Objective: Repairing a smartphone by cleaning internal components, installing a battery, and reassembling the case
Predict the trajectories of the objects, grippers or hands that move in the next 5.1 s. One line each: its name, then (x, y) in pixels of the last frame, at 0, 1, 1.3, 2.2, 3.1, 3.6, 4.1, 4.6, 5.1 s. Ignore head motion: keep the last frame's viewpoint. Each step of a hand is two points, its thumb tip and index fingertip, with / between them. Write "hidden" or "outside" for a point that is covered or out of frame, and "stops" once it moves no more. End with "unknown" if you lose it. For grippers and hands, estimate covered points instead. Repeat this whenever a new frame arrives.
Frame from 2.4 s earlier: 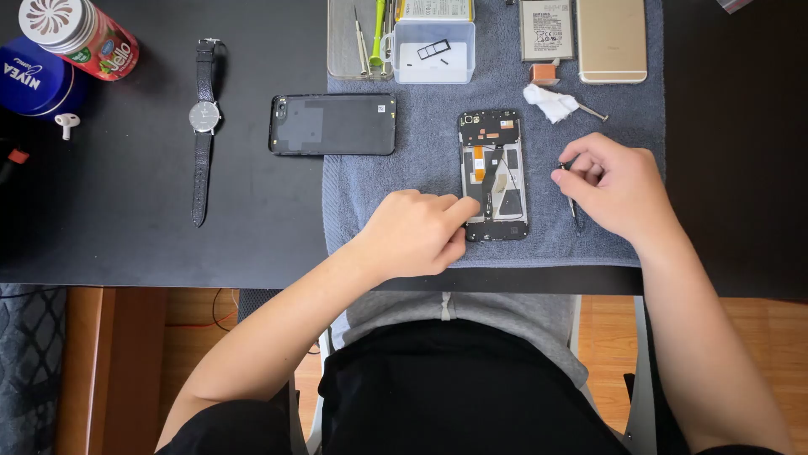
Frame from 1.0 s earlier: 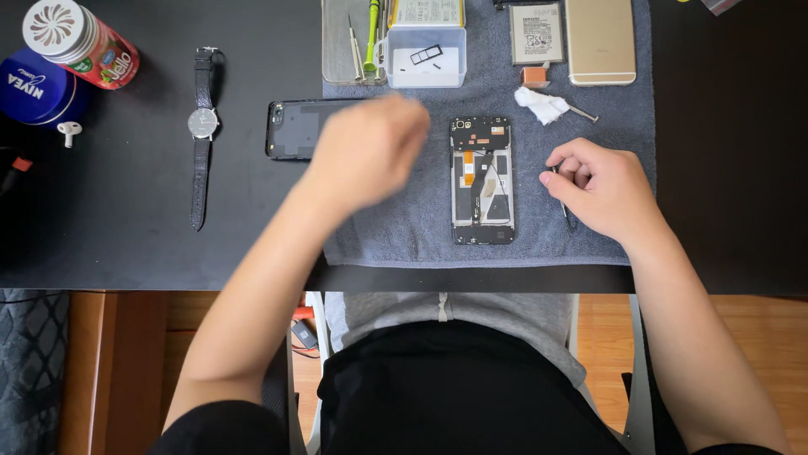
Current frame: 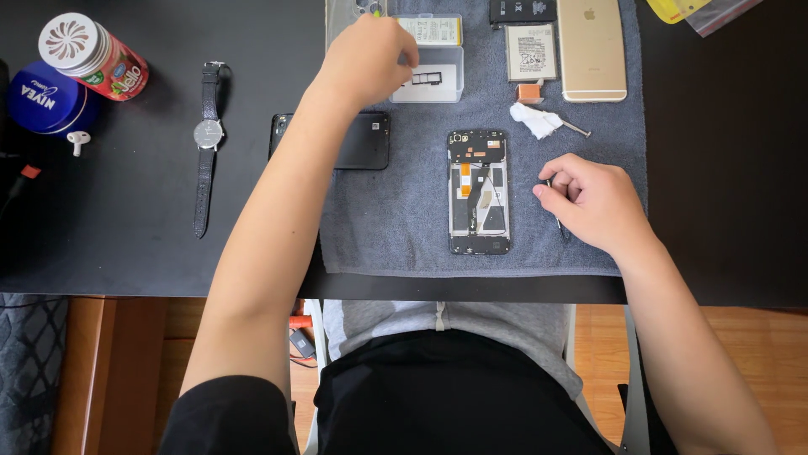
left hand: (397, 69)/(412, 72) (397, 70)/(402, 60) (390, 59)/(396, 63) (335, 118)/(338, 120) (375, 46)/(400, 20) (391, 53)/(410, 16) (385, 41)/(391, 36) (388, 38)/(407, 22) (476, 18)/(436, 14)

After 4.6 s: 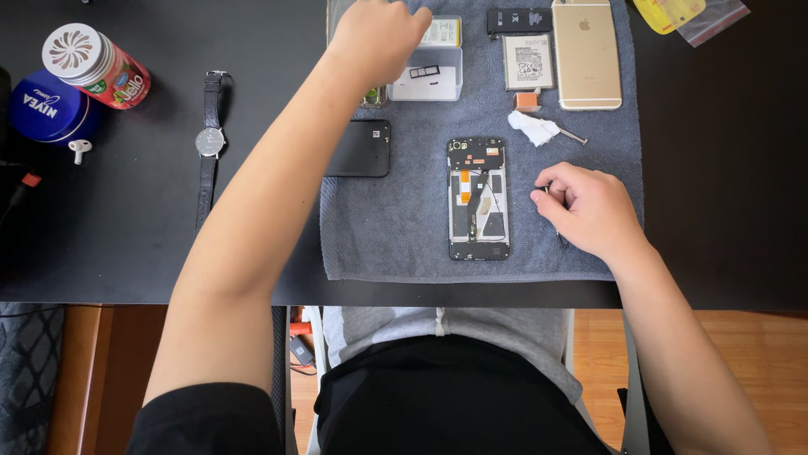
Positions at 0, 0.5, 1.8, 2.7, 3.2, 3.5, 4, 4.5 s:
white battery with yellow edges: (441, 32) hidden hidden (464, 6) (483, 197) (471, 200) (564, 199) (533, 228)
left hand: (386, 46)/(405, 31) (472, 27)/(433, 24) (468, 50)/(440, 43) (457, 11)/(449, 2) (465, 238)/(486, 145) (463, 235)/(501, 149) (459, 200)/(428, 173) (449, 208)/(424, 173)
right hand: (541, 197)/(541, 195) (540, 198)/(541, 197) (539, 197)/(539, 197) (537, 199)/(540, 193) (510, 180)/(504, 137) (505, 192)/(509, 123) (594, 190)/(580, 146) (560, 152)/(560, 128)

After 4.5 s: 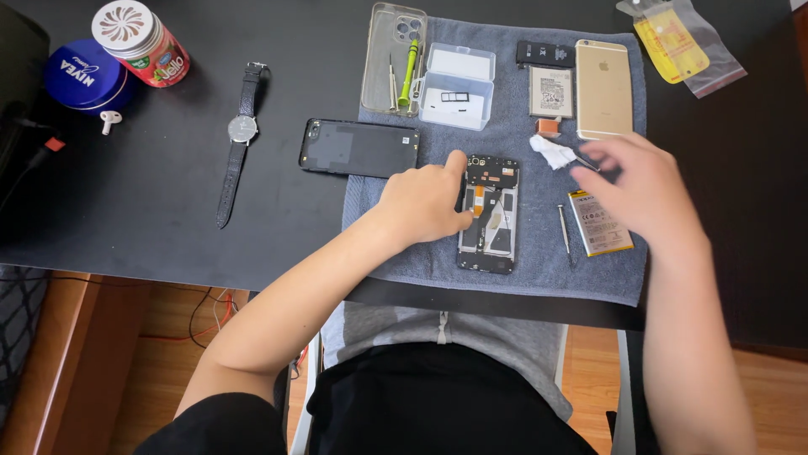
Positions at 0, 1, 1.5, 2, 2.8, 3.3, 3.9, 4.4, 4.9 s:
crumpled white wipe: (552, 152) (501, 186) (491, 182) (489, 173) (499, 189) (493, 171) (487, 178) (493, 186) (489, 175)
thin silver screwdriver: (586, 163) (586, 163) (586, 163) (569, 147) (532, 176) (527, 170) (523, 181) (519, 182) (522, 190)
left hand: (471, 217)/(451, 182) (486, 173)/(489, 171) (476, 173)/(471, 167) (473, 167)/(476, 167) (490, 190)/(486, 187) (466, 169)/(473, 157) (468, 186)/(458, 182) (488, 179)/(492, 154) (480, 170)/(488, 166)
right hand: (581, 176)/(581, 153) (507, 170)/(502, 163) (547, 220)/(557, 208) (582, 161)/(582, 168) (524, 185)/(517, 169) (519, 171)/(512, 170) (509, 179)/(502, 179) (509, 186)/(506, 182) (501, 179)/(499, 174)

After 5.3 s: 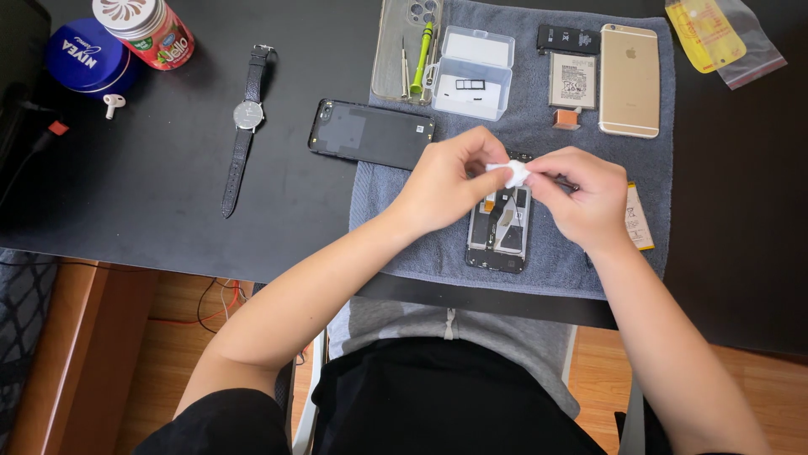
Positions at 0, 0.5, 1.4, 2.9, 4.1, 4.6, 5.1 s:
left hand: (507, 173)/(505, 164) (508, 179)/(516, 172) (485, 179)/(482, 177) (477, 192)/(463, 189) (478, 190)/(461, 197) stops

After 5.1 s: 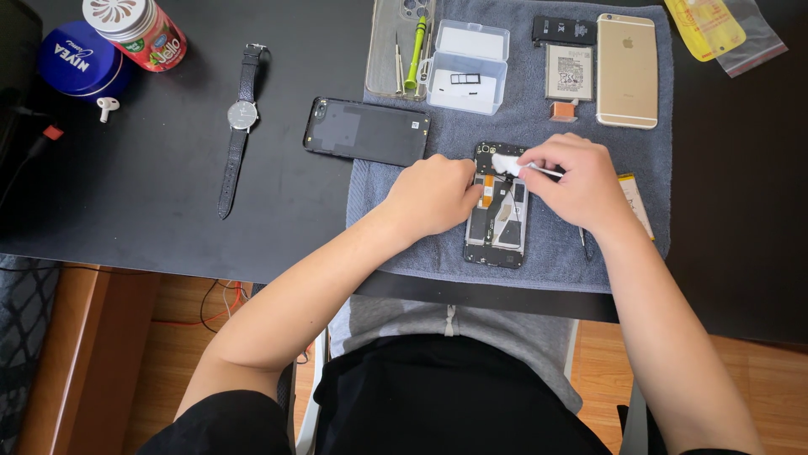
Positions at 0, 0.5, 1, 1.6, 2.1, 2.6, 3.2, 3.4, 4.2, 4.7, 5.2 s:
crumpled white wipe: (505, 163) (504, 166) (503, 165) (509, 156) (507, 157) (507, 158) (509, 155) (506, 154) (489, 153) (495, 156) (538, 136)
thin silver screwdriver: (544, 171) (543, 171) (542, 172) (546, 164) (545, 165) (544, 166) (545, 164) (541, 163) (522, 162) (530, 165) (580, 150)
right hand: (525, 172)/(521, 165) (526, 174)/(520, 166) (526, 173)/(520, 167) (532, 165)/(525, 159) (528, 166)/(523, 161) (528, 167)/(522, 161) (529, 169)/(522, 161) (527, 163)/(521, 159) (512, 160)/(503, 157) (515, 164)/(508, 159) (557, 152)/(554, 145)

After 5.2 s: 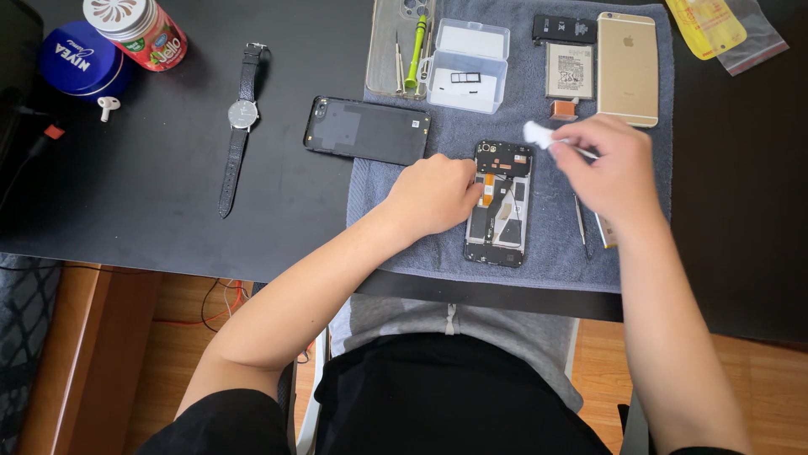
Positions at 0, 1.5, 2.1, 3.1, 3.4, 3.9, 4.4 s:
white battery with yellow edges: (606, 231) (606, 231) (629, 211) (510, 206) (499, 208) (496, 216) (495, 216)
crumpled white wipe: (538, 134) (583, 144) (593, 142) stops
thin silver screwdriver: (579, 148) (593, 146) (648, 139) (640, 163) stops
left hand: (474, 184)/(459, 192) (446, 153)/(426, 148) (611, 257)/(608, 193) (472, 239)/(513, 172) (466, 263)/(506, 177) (472, 273)/(496, 186) (473, 271)/(482, 198)
right hand: (557, 149)/(553, 143) (605, 161)/(589, 144) (648, 152)/(649, 128) (533, 194)/(520, 164) (525, 195)/(512, 167) (522, 200)/(509, 178) (520, 201)/(515, 200)

